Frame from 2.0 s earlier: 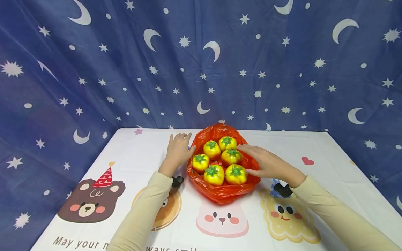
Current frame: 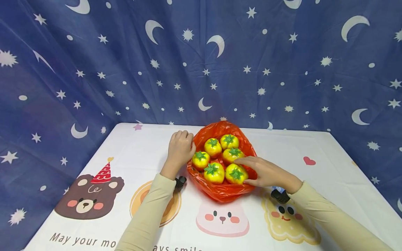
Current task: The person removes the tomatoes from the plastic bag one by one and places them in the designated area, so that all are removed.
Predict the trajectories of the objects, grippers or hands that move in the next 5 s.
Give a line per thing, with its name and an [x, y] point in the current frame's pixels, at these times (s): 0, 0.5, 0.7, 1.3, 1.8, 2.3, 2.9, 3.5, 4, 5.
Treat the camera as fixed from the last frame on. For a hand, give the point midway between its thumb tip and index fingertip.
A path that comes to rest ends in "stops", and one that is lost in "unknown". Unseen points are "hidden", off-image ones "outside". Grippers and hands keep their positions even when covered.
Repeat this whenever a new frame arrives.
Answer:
yellow tomato with green top: [236, 174] [236, 174] [236, 174] [236, 174] [237, 174] [239, 171] [241, 170] [244, 164] [250, 155] [263, 133]
right hand: [237, 172] [237, 173] [237, 174] [237, 174] [237, 175] [240, 173] [241, 170] [247, 164] [252, 155] [266, 131]

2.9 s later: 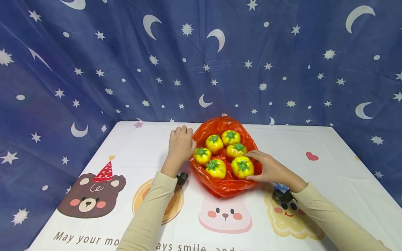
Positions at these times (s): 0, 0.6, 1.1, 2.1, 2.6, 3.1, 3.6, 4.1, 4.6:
yellow tomato with green top: [242, 167] [246, 161] [252, 152] [265, 129] [266, 122] [266, 120] [269, 121] [270, 125] [271, 129]
right hand: [243, 167] [249, 161] [254, 152] [268, 128] [269, 121] [268, 119] [271, 120] [273, 124] [274, 128]

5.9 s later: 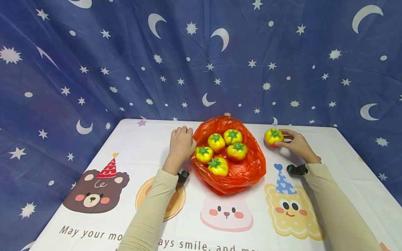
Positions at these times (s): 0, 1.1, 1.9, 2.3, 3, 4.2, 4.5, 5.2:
right hand: [276, 136] [276, 137] [276, 138] [276, 137] [281, 133] [268, 132] [260, 134] [245, 141]

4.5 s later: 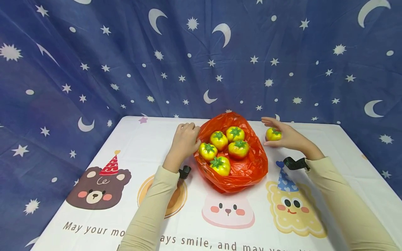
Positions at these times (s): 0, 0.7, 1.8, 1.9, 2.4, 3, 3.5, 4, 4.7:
right hand: [262, 131] [246, 139] [241, 144] [242, 145] [243, 147] [243, 148] [241, 148] [239, 149] [237, 149]

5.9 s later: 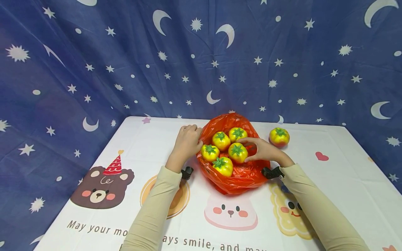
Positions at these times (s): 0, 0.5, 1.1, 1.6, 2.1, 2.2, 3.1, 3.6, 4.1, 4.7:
yellow tomato with green top: [238, 153] [239, 153] [240, 151] [240, 148] [242, 145] [242, 145] [250, 139] [256, 137] [264, 134] [273, 132]
right hand: [240, 152] [241, 152] [241, 150] [242, 148] [243, 145] [243, 144] [251, 139] [257, 137] [266, 134] [274, 131]

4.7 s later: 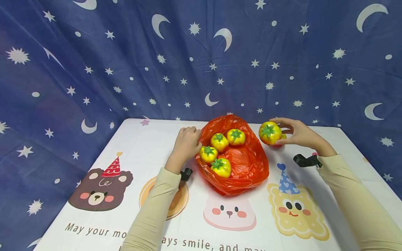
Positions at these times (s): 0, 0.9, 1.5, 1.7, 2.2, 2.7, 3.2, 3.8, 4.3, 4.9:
yellow tomato with green top: [270, 133] [278, 131] [284, 131] [285, 131] [287, 131] [289, 132] [293, 133] [297, 133] [299, 134] [299, 138]
right hand: [271, 132] [279, 131] [285, 130] [287, 130] [289, 131] [292, 132] [295, 132] [299, 132] [301, 133] [301, 137]

